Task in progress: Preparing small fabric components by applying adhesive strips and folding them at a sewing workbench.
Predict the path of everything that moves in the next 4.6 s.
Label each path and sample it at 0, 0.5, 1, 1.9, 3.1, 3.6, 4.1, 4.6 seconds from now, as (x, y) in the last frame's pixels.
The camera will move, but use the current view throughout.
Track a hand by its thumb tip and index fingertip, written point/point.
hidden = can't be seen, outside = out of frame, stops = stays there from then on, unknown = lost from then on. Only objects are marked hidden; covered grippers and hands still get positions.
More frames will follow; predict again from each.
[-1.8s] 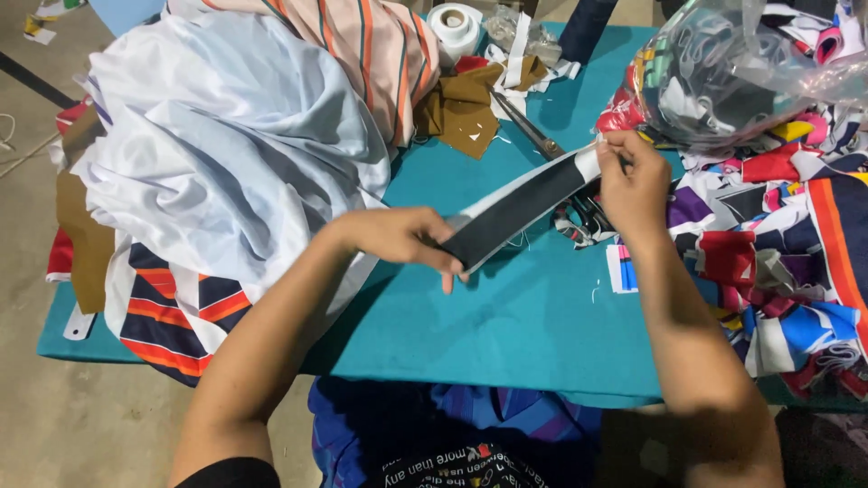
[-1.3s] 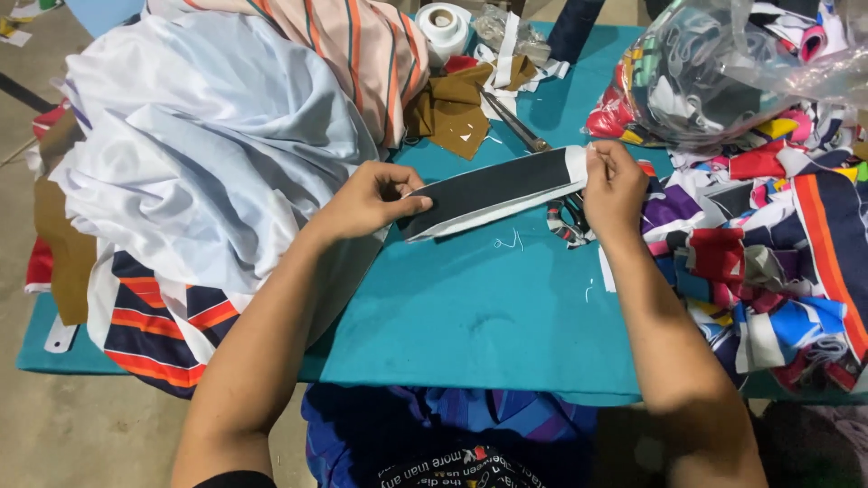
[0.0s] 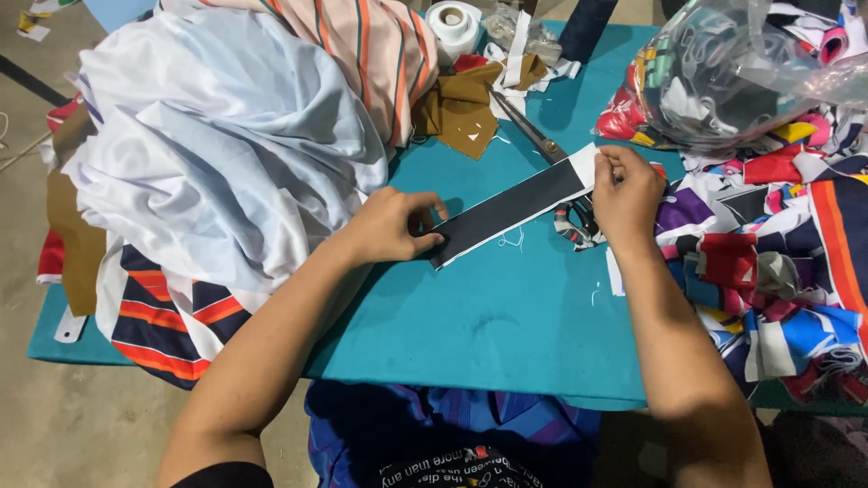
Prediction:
black fabric strip with white edges: (513, 209) (512, 206) (506, 213) (467, 234) (475, 200) (468, 195) (472, 195) (478, 204)
left hand: (439, 240)/(440, 219) (438, 245)/(435, 231) (435, 250)/(437, 225) (425, 227)/(419, 224) (444, 206)/(447, 205) (433, 201)/(440, 187) (428, 195)/(434, 184) (437, 212)/(442, 195)
right hand: (599, 155)/(597, 150) (599, 155)/(597, 152) (581, 155)/(580, 152) (458, 249)/(455, 240) (512, 182)/(511, 178) (508, 191)/(497, 181) (517, 187)/(507, 186) (526, 185)/(525, 178)

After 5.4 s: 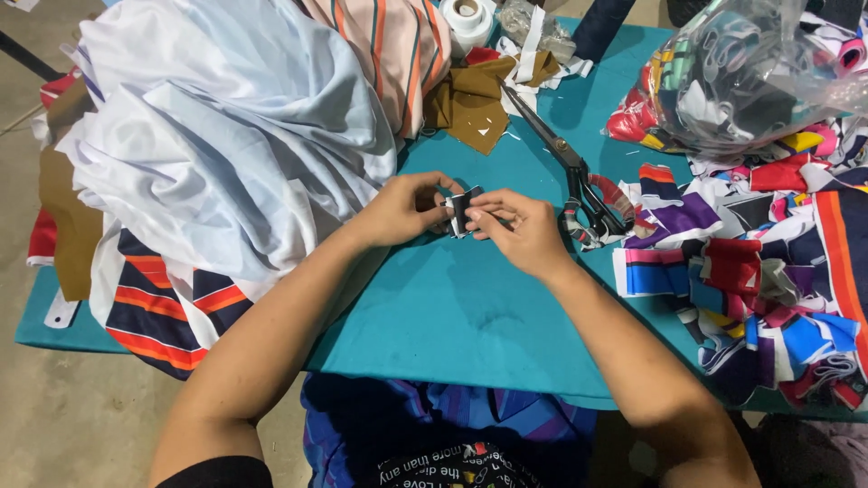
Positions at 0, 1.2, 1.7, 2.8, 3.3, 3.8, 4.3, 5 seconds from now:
black fabric strip with white edges: (462, 211) (485, 216) (484, 218) (479, 230) (480, 220) (474, 221) (473, 228) (479, 221)
left hand: (452, 214)/(461, 197) (474, 225)/(472, 212) (469, 221)/(472, 214) (473, 229)/(478, 214) (463, 216)/(470, 207) (458, 215)/(472, 203) (460, 202)/(470, 204) (470, 227)/(476, 214)
right hand: (475, 214)/(470, 205) (486, 216)/(478, 212) (489, 218)/(485, 215) (485, 225)/(486, 192) (487, 210)/(484, 204) (488, 219)/(481, 200) (494, 219)/(477, 209) (484, 223)/(480, 207)

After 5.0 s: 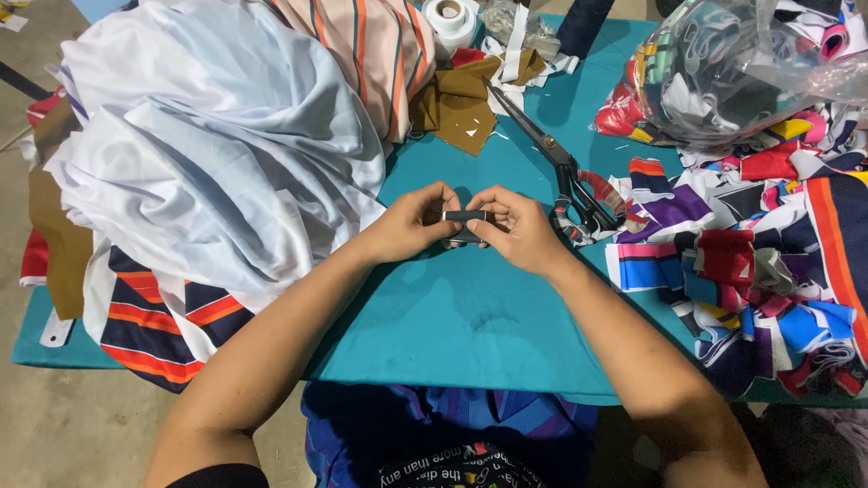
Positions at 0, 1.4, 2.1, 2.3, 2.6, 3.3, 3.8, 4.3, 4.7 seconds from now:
black fabric strip with white edges: (467, 224) (465, 221) (467, 210) (466, 213) (464, 216) (470, 206) (679, 191) hidden hidden
left hand: (457, 230)/(463, 217) (457, 231)/(458, 217) (462, 215)/(466, 201) (462, 218)/(466, 204) (461, 220)/(466, 207) (458, 209)/(458, 186) (451, 213)/(456, 210) (462, 216)/(464, 213) (465, 243)/(472, 236)
right hand: (472, 225)/(468, 209) (472, 224)/(466, 214) (468, 222)/(473, 206) (463, 226)/(472, 209) (463, 226)/(470, 213) (473, 216)/(478, 204) (669, 167)/(694, 159) (633, 306)/(648, 275) (742, 291)/(758, 272)

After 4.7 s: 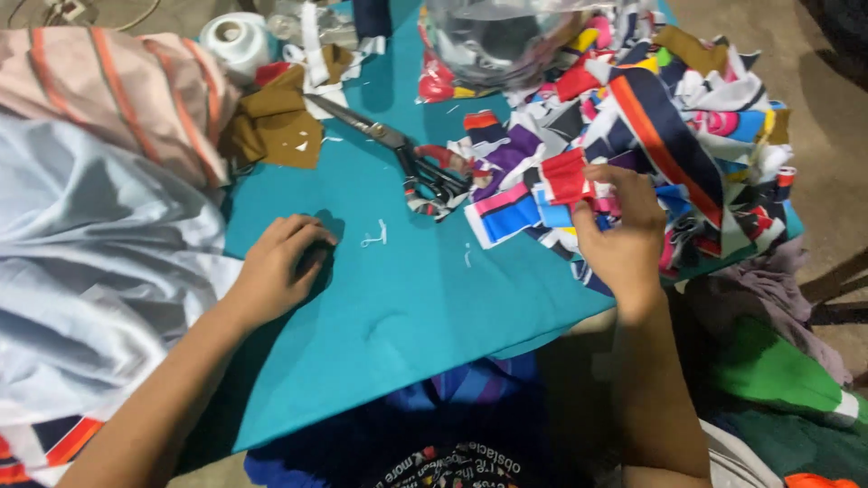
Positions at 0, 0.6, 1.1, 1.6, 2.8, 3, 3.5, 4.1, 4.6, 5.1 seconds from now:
black fabric strip with white edges: (567, 123) (567, 123) (567, 123) (568, 128) (372, 279) (323, 264) (326, 246) (322, 229) (339, 227) (332, 226)
red fabric scrap: (566, 176) (566, 178) (567, 181) (584, 173) (575, 178) (566, 186) (552, 186) stops
left hand: (325, 254)/(329, 246) (545, 165)/(550, 148) (564, 161)/(560, 159) (556, 159)/(566, 143) (367, 223)/(368, 219) (296, 200)/(304, 194) (296, 216)/(299, 197) (294, 218)/(280, 173) (319, 246)/(301, 179) (315, 231)/(311, 183)
right hand: (582, 203)/(581, 182) (585, 192)/(584, 192) (574, 190)/(578, 180) (604, 180)/(603, 173) (600, 178)/(602, 163) (604, 177)/(604, 164) (312, 234)/(316, 185) (343, 203)/(333, 197) (348, 188)/(320, 173) (345, 188)/(332, 211)

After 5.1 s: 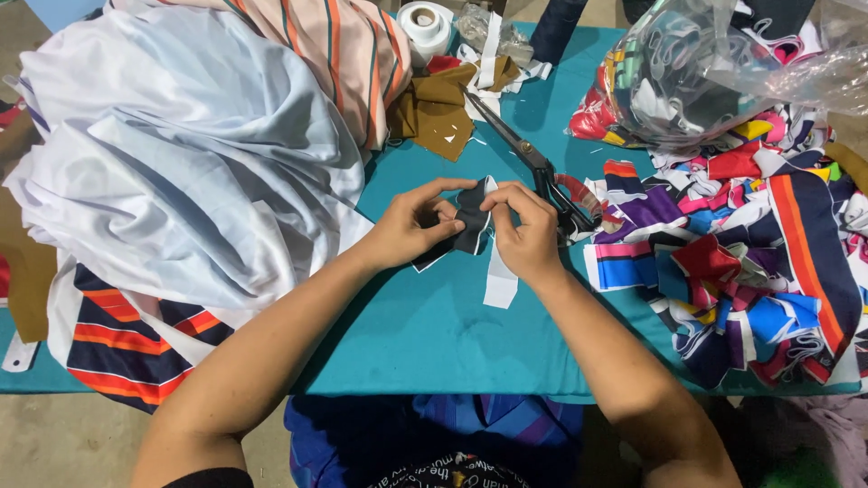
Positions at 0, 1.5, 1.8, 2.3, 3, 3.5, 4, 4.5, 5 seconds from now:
black fabric strip with white edges: (471, 224) (466, 221) (457, 209) (448, 208) (452, 197) (468, 220) (457, 222) (456, 226) (456, 229)
left hand: (456, 223)/(474, 180) (450, 205)/(468, 178) (442, 189)/(447, 150) (431, 188)/(446, 158) (425, 188)/(434, 149) (463, 221)/(456, 223) (456, 200)/(454, 221) (453, 194)/(451, 223) (448, 189)/(441, 224)
right hand: (499, 194)/(483, 211) (471, 212)/(475, 200) (474, 209)/(463, 209) (474, 204)/(491, 202) (471, 211)/(462, 222) (475, 227)/(456, 208) (466, 240)/(443, 202) (461, 238)/(449, 186) (462, 218)/(462, 182)

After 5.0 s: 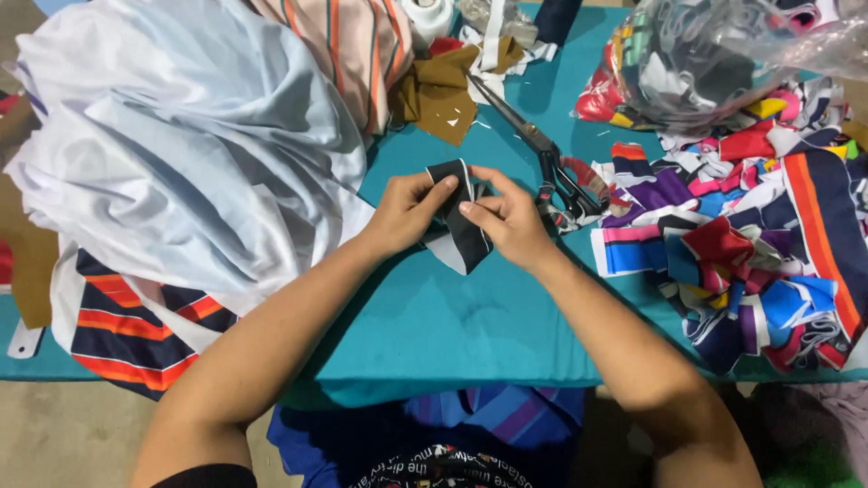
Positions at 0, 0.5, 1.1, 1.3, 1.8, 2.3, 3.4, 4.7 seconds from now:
black fabric strip with white edges: (458, 217) (454, 213) (454, 214) (451, 213) (448, 190) (479, 219) (469, 211) (450, 205)
left hand: (450, 176)/(443, 212) (444, 171)/(436, 210) (443, 174)/(435, 211) (440, 173)/(432, 211) (413, 155)/(430, 153) (474, 206)/(475, 167) (451, 193)/(462, 196) (440, 185)/(439, 183)
right hand: (464, 206)/(464, 169) (461, 210)/(463, 174) (461, 213)/(462, 179) (458, 213)/(459, 185) (456, 214)/(469, 225) (470, 200)/(459, 209) (468, 203)/(464, 196) (476, 204)/(472, 187)

